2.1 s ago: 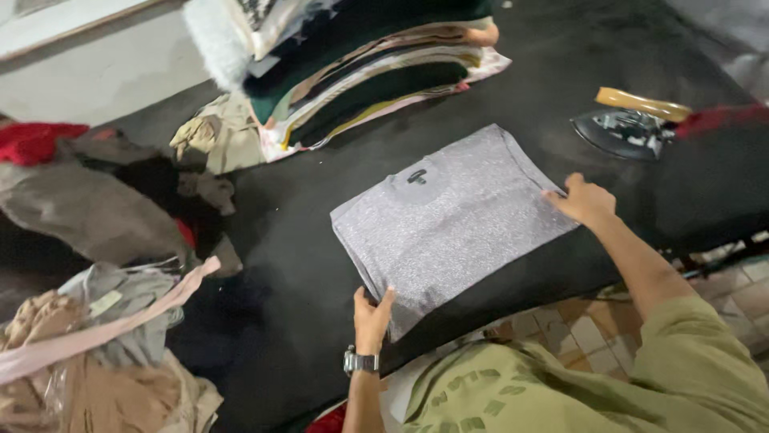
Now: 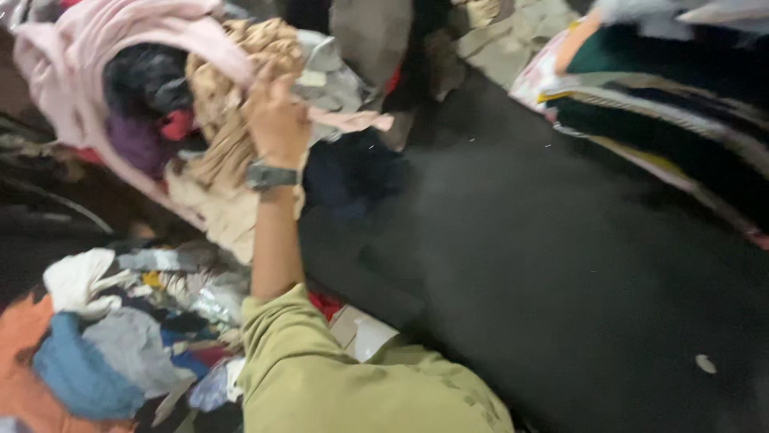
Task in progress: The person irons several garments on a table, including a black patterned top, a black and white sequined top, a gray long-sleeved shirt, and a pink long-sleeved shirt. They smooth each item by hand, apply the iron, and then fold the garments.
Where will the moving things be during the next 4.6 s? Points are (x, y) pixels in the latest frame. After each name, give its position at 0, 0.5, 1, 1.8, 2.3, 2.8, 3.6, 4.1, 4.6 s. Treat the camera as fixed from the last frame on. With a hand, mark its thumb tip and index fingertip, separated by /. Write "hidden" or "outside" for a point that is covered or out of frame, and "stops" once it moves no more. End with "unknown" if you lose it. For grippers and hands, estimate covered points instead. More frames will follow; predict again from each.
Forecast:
pink long-sleeved shirt: (114, 30) (91, 62) (311, 183) (604, 343) outside (602, 414) (555, 358) (579, 352) (604, 360)
left hand: (301, 107)/(289, 73) (269, 83)/(256, 36) unknown

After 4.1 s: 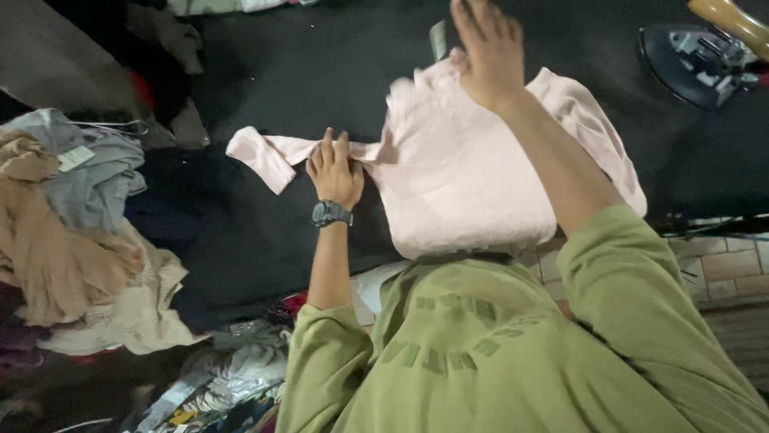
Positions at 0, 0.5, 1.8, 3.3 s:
pink long-sleeved shirt: (463, 168) (486, 156) (548, 269) (449, 173)
left hand: (352, 160)/(341, 130) (396, 213)/(391, 207) (372, 298)/(368, 293) (378, 270)/(385, 260)
right hand: (449, 50)/(456, 10) (414, 159)/(409, 168) (722, 208)/(719, 202) (545, 254)/(546, 249)

